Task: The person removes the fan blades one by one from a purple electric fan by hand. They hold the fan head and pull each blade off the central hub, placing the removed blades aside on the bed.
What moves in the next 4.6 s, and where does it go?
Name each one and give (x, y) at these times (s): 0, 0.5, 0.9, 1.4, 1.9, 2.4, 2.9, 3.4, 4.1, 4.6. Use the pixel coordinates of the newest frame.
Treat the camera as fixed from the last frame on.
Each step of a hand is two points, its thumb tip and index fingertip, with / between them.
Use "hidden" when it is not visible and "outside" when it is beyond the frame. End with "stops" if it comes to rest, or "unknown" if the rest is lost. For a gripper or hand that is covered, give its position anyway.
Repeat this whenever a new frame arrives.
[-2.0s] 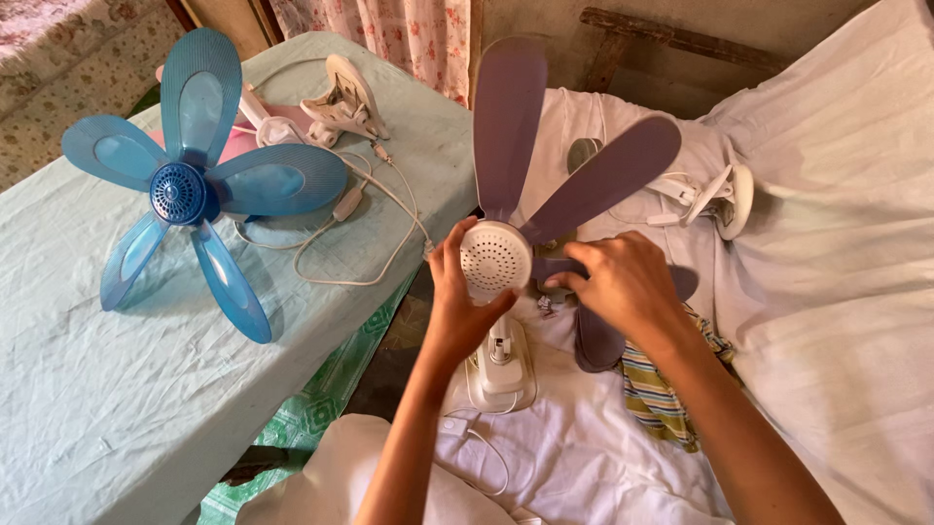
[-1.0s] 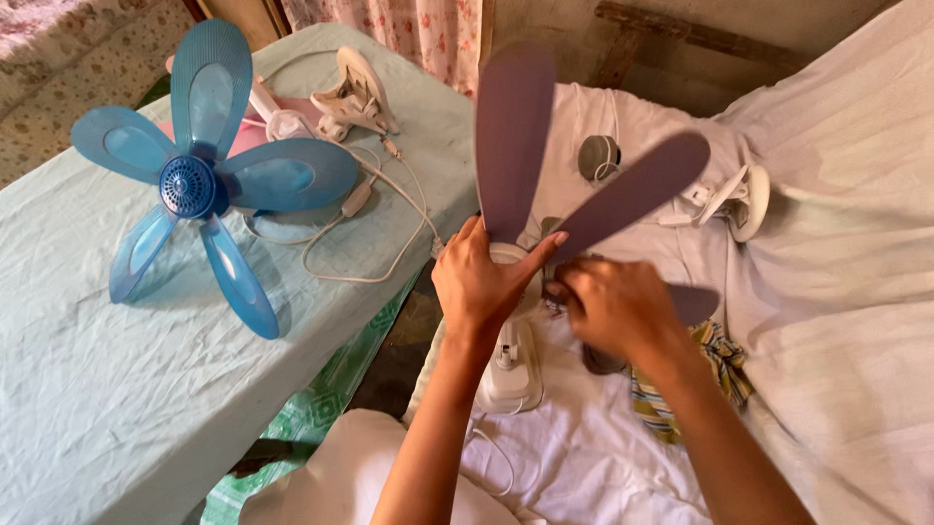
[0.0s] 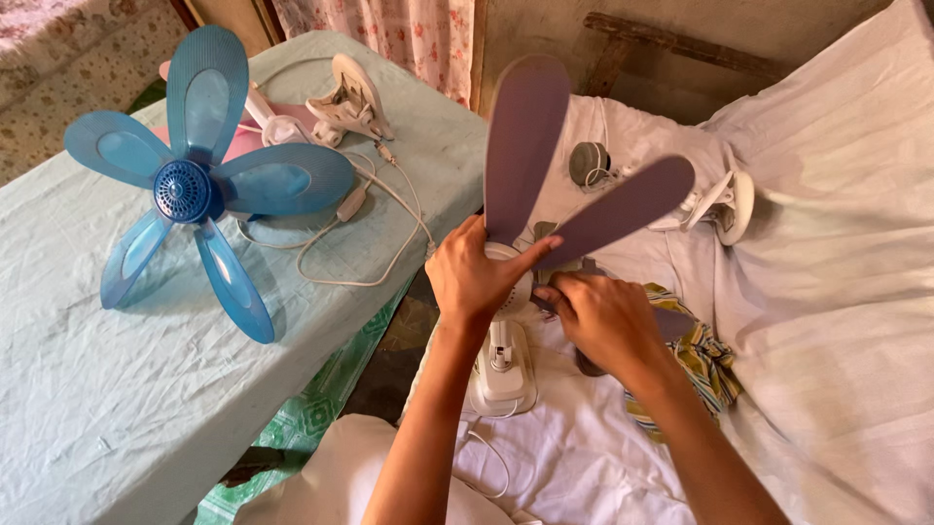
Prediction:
white clip fan with purple blades: (508, 274) (511, 285) (505, 285) (508, 289) (509, 289) (506, 288) (500, 264) (506, 268) (498, 271) (488, 269)
purple fan blade: (657, 321) (608, 341) (557, 362) (514, 378) (517, 375) (508, 376) (491, 373) (475, 371) (480, 373) (561, 365)
left hand: (558, 238)/(502, 239) (555, 262)/(513, 239) (497, 216)/(486, 245) (494, 216)/(489, 238) (498, 216)/(495, 233) (494, 219)/(491, 237) (525, 259)/(508, 225) (516, 309)/(518, 236) (505, 314)/(508, 238) (526, 281)/(469, 229)
right hand: (540, 291)/(555, 293) (567, 276)/(594, 254) (580, 288)/(592, 281) (575, 327)/(574, 315) (584, 328)/(573, 321) (567, 329)/(575, 334) (513, 336)/(500, 314) (513, 357)/(515, 345) (512, 363)/(510, 334) (562, 380)/(589, 354)

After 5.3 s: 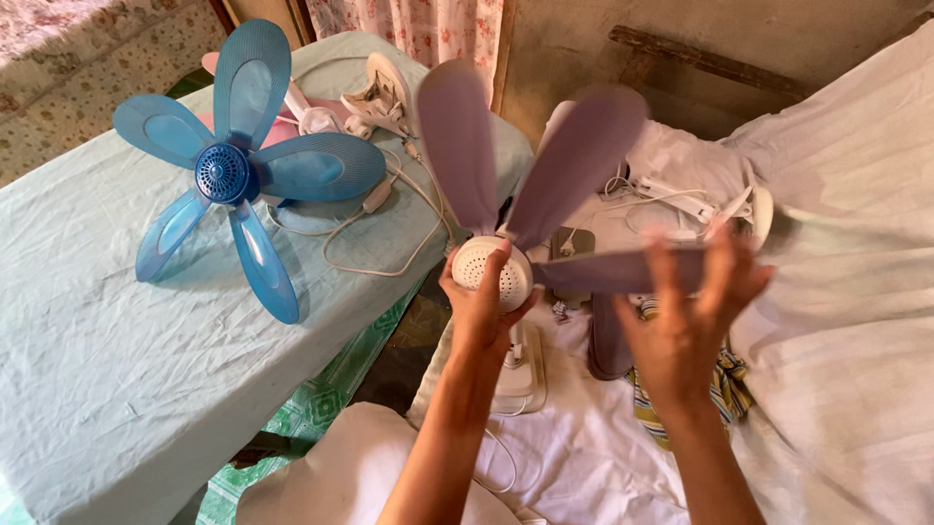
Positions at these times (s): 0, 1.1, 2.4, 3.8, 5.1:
white clip fan with purple blades: (492, 273) (568, 274) (599, 257) (575, 253) (572, 258)
purple fan blade: (628, 271) (698, 210) (594, 133) (544, 140) (563, 132)
left hand: (505, 250)/(459, 251) (559, 321)/(524, 281) (496, 332)/(496, 316) (540, 278)/(538, 273) (527, 274)/(520, 253)
right hand: (612, 299)/(652, 233) (611, 236)/(594, 247) (560, 263)/(622, 217) (547, 266)/(590, 208) (538, 263)/(596, 215)

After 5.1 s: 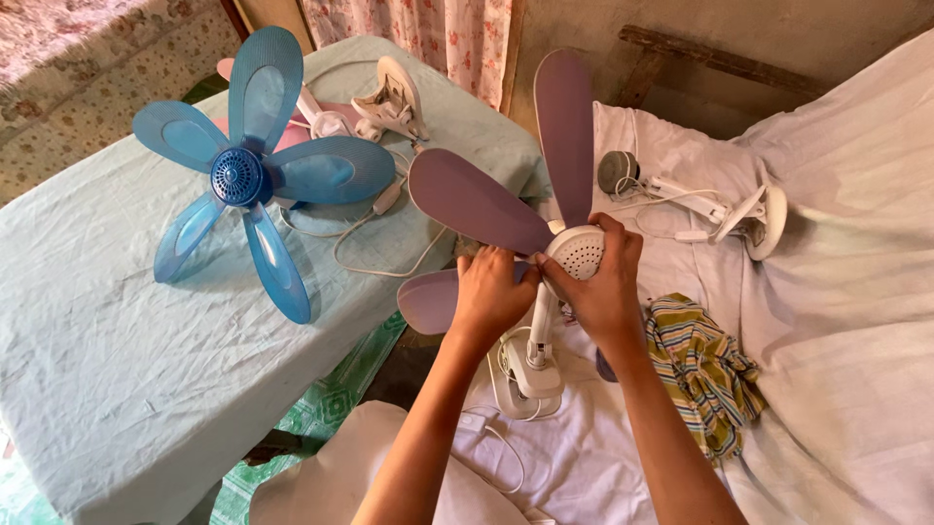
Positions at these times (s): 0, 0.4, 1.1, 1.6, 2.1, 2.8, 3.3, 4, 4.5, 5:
white clip fan with purple blades: (575, 255) (610, 270) (497, 260) (490, 253) (491, 254) (538, 252) (554, 243) (543, 244) (543, 246) (546, 255)
purple fan blade: (565, 131) (657, 136) (609, 302) (594, 305) (606, 299) (643, 332) (623, 350) (634, 339) (629, 348) (603, 342)
left hand: (531, 272)/(523, 252) (532, 245)/(491, 188) (569, 229)/(574, 206) (582, 218)/(572, 217) (576, 219)/(567, 221) (544, 283)/(549, 205) (549, 294)/(574, 213) (553, 289)/(553, 210) (548, 287)/(555, 210) (535, 281)/(564, 224)
right hand: (541, 261)/(598, 213) (577, 257)/(635, 232) (582, 286)/(606, 273) (574, 294)/(589, 295) (579, 290)/(594, 291) (571, 297)/(583, 306) (556, 287)/(557, 304) (559, 284)/(567, 302) (557, 284)/(563, 301) (593, 267)/(623, 243)

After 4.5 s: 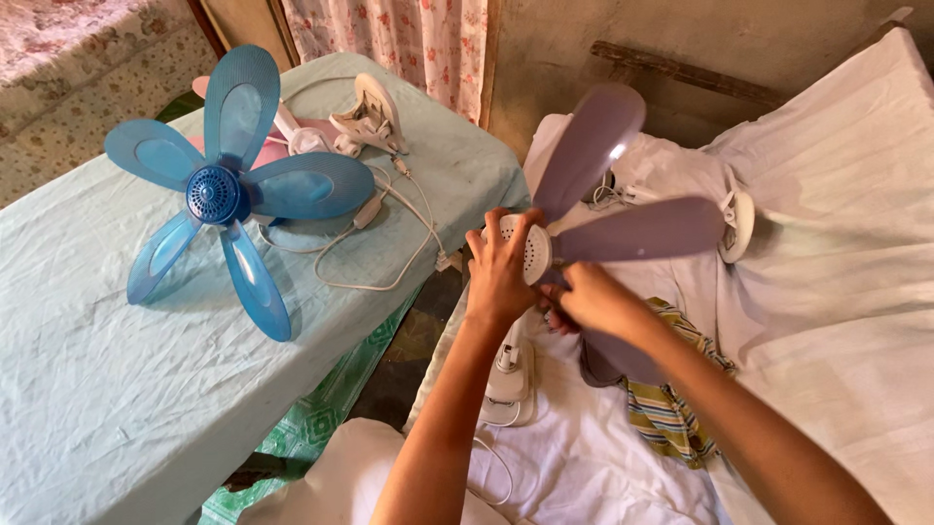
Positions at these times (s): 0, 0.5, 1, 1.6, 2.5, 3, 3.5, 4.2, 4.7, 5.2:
purple fan blade: (616, 350) (590, 345) (534, 359) (529, 361) (516, 368) (519, 367) (573, 310) (592, 363) (590, 367) (574, 342)
left hand: (535, 292)/(541, 216) (522, 286)/(550, 229) (493, 274)/(547, 222) (490, 282)/(549, 231) (499, 281)/(563, 246) (505, 282)/(561, 243) (515, 292)/(531, 219) (529, 298)/(532, 219) (528, 298)/(535, 216) (521, 297)/(527, 218)
right hand: (544, 288)/(551, 305) (578, 271)/(607, 247) (563, 295)/(568, 293) (563, 299)/(566, 300) (588, 270)/(607, 258) (588, 264)/(597, 244) (556, 316)/(577, 287) (536, 294)/(538, 313) stops

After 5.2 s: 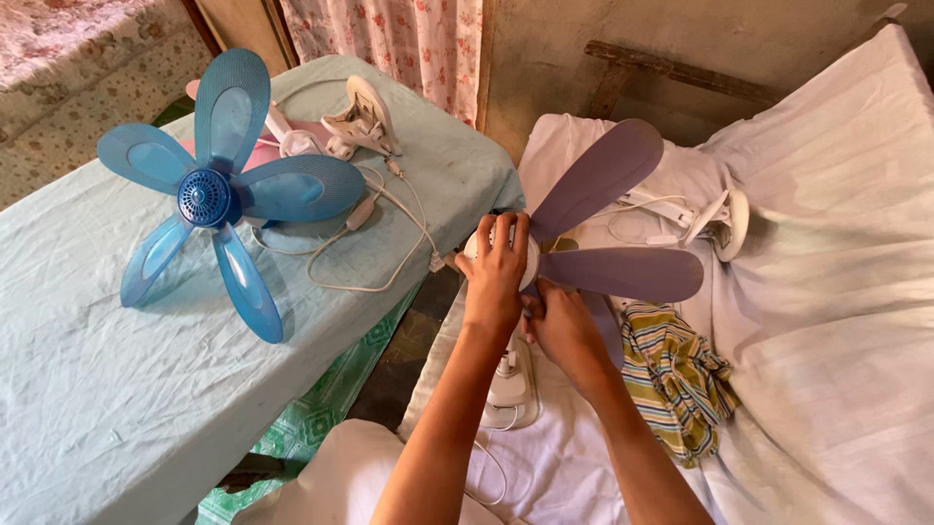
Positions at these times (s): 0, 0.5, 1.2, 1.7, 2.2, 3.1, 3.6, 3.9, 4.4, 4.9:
white clip fan with purple blades: (524, 258) (521, 257) (528, 249) (530, 250) (543, 252) (527, 259) (513, 247) (513, 244) (551, 252) (494, 218)
purple fan blade: (569, 343) (583, 353) (564, 377) (565, 377) (576, 369) (613, 301) (608, 340) (600, 353) (611, 388) (564, 482)
left hand: (516, 299)/(520, 220) (513, 286)/(517, 211) (506, 286)/(544, 216) (511, 284)/(541, 215) (532, 291)/(557, 221) (532, 288)/(506, 210) (514, 277)/(529, 215) (534, 295)/(533, 224) (557, 298)/(580, 240) (520, 255)/(526, 195)
right hand: (526, 296)/(529, 309) (528, 290)/(533, 303) (536, 305)/(522, 323) (536, 304)/(520, 324) (549, 310)/(532, 324) (553, 282)/(569, 281) (528, 287)/(541, 309) (529, 285)/(541, 308) (558, 300)/(565, 325) (579, 331)/(586, 349)

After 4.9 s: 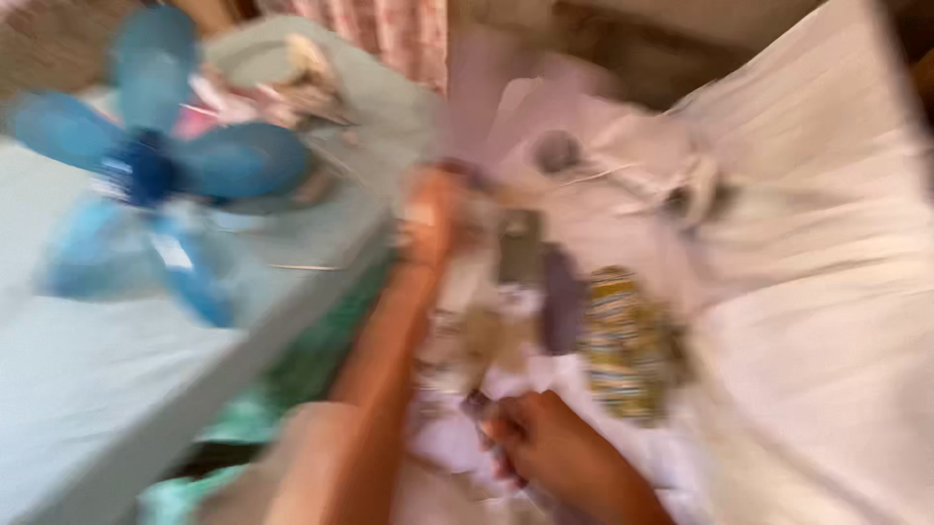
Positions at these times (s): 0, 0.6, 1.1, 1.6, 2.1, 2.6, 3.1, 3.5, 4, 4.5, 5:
white clip fan with purple blades: (460, 204) (508, 230) (510, 231) (514, 240) (519, 249) (493, 239) (499, 233) (505, 236) (503, 236) (488, 225) (490, 226)
purple fan blade: (533, 474) (558, 305) (596, 315) (563, 352) stops
left hand: (488, 243)/(492, 180) (509, 272)/(533, 205) (515, 272)/(525, 198) (526, 285)/(528, 203) (528, 284)/(529, 212) (492, 269)/(500, 200) (488, 270)/(511, 202) (496, 271)/(519, 203) (497, 267)/(512, 196) (521, 226)/(485, 188) (526, 241)/(471, 191)
right hand: (549, 321)/(556, 340) (540, 263)/(549, 249) (581, 269)/(585, 267) (645, 206)/(644, 186) (545, 236)/(568, 210) (523, 290)/(521, 280) (525, 288)/(533, 295) (536, 287)/(537, 289) (535, 280)/(534, 287) (492, 316)/(510, 291) (519, 322)/(515, 319)

